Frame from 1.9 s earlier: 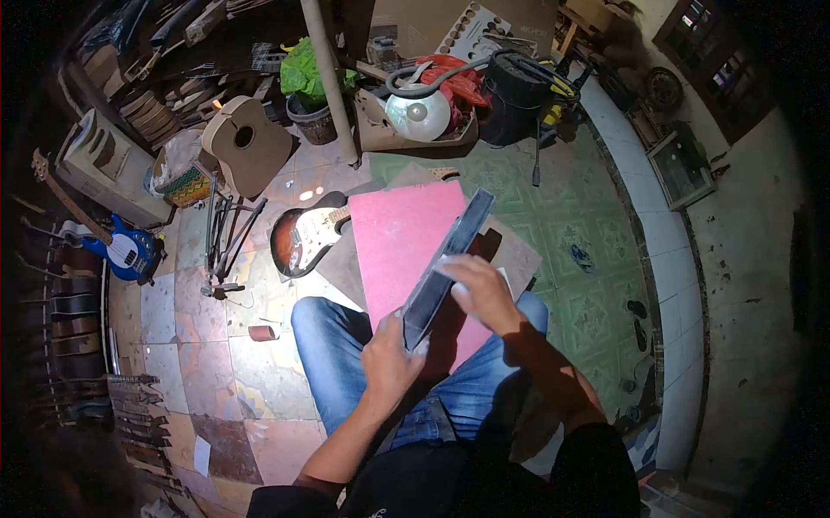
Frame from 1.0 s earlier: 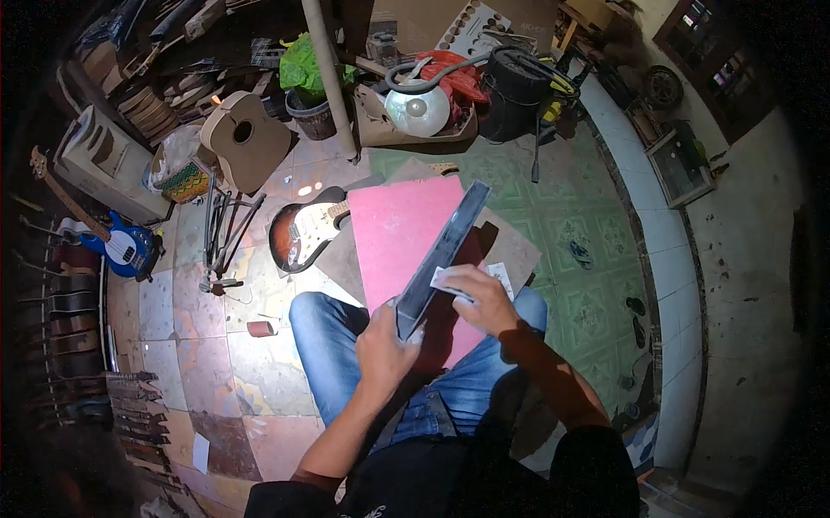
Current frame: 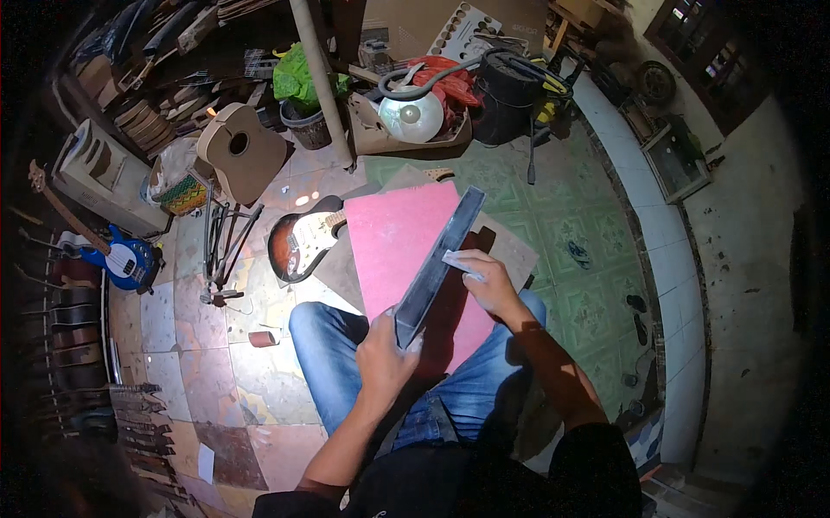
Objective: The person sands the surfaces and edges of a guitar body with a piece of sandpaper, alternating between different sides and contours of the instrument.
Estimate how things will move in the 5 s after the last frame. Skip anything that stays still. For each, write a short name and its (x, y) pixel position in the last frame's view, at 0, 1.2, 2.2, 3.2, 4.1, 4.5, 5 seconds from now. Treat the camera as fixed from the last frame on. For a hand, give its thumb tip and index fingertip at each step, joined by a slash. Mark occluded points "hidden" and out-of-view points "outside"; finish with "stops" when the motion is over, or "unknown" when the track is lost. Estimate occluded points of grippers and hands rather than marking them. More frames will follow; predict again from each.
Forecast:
folded piece of sandpaper: (456, 260) (455, 262) (450, 245) (435, 279) (427, 295) (418, 313) (422, 306)
right hand: (472, 278)/(453, 259) (471, 278)/(453, 258) (468, 264)/(446, 247) (448, 306)/(425, 291) (446, 314)/(425, 302) (438, 332)/(413, 321) (443, 323)/(420, 309)

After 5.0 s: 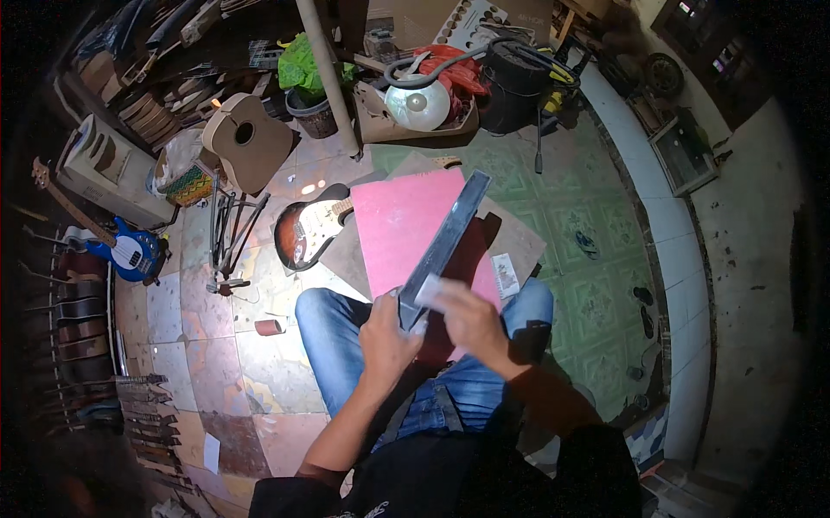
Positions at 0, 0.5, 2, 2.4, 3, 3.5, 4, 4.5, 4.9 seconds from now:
dark grey guitar body: (442, 254) (433, 250) (405, 259) (407, 262) (413, 260) (419, 248) (419, 251) (429, 248) (432, 251)
folded piece of sandpaper: (429, 291) (474, 298) (454, 310) (455, 311) (456, 312) (463, 287) (442, 226) (477, 184) (481, 187)
left hand: (422, 318)/(400, 288) (406, 287)/(392, 277) (343, 314)/(340, 264) (353, 318)/(345, 270) (369, 295)/(359, 272) (398, 301)/(374, 274) (402, 300)/(379, 276) (415, 307)/(392, 280) (421, 311)/(396, 283)
right hand: (450, 309)/(427, 294) (473, 314)/(470, 293) (453, 324)/(451, 305) (454, 322)/(450, 305) (455, 323)/(451, 305) (462, 300)/(462, 274) (459, 247)/(439, 228) (487, 202)/(474, 183) (492, 197)/(481, 180)

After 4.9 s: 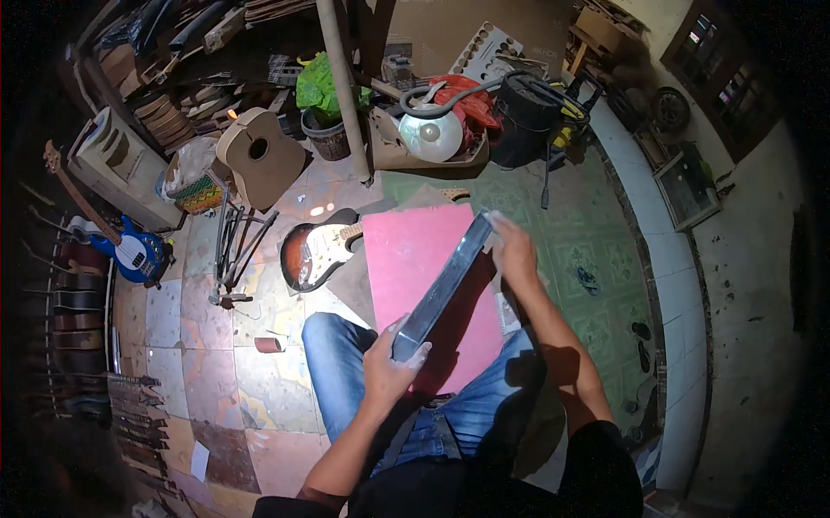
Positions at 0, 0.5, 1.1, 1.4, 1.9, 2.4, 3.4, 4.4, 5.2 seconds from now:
dark grey guitar body: (441, 287) (447, 286) (445, 286) (446, 288) (442, 286) (448, 285) (440, 283) (405, 284) (399, 285)
folded piece of sandpaper: (492, 225) (498, 223) (489, 212) (489, 217) (459, 253) (486, 232) (479, 240) (447, 206) (423, 235)
left hand: (427, 345)/(404, 316) (428, 346)/(407, 317) (424, 345)/(403, 317) (427, 346)/(406, 318) (424, 347)/(402, 318) (428, 345)/(406, 317) (415, 338)/(394, 311) (366, 312)/(341, 291) (358, 312)/(336, 294)
right hand: (501, 236)/(492, 219) (505, 234)/(498, 216) (496, 227)/(485, 210) (492, 235)/(478, 218) (476, 266)/(462, 253) (494, 251)/(479, 237) (495, 272)/(479, 229) (455, 227)/(445, 201) (429, 260)/(416, 233)

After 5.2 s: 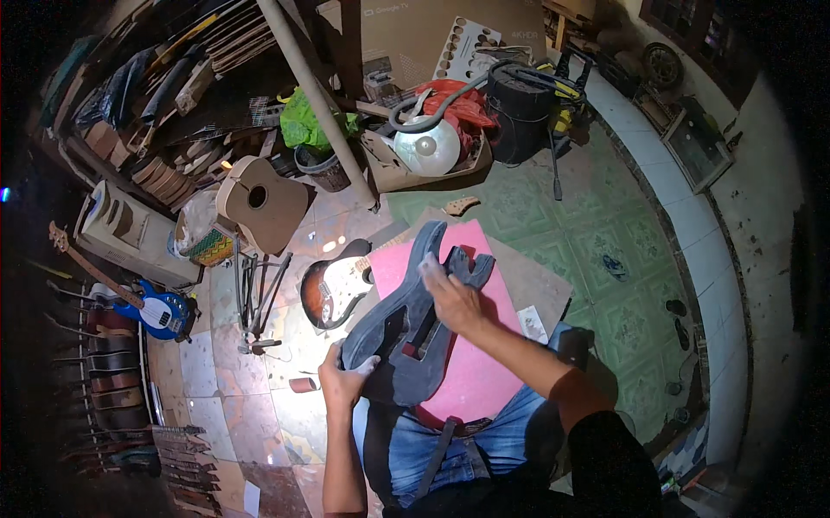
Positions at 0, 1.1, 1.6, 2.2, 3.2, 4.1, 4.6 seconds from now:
dark grey guitar body: (412, 324) (416, 317) (417, 319) (421, 317) (428, 323) (428, 317) (426, 323)
folded piece of sandpaper: (429, 267) (403, 310) (423, 298) (399, 322) (392, 362) (391, 352) (428, 299)
left hand: (375, 358)/(351, 342) (382, 353)/(351, 335) (386, 353)/(353, 335) (395, 360)/(360, 340) (404, 368)/(370, 348) (401, 373)/(365, 345) (400, 373)/(364, 346)
right hand: (440, 291)/(422, 267) (410, 338)/(397, 307) (422, 328)/(416, 297) (421, 347)/(396, 323) (414, 381)/(390, 361) (414, 365)/(387, 348) (449, 314)/(421, 297)

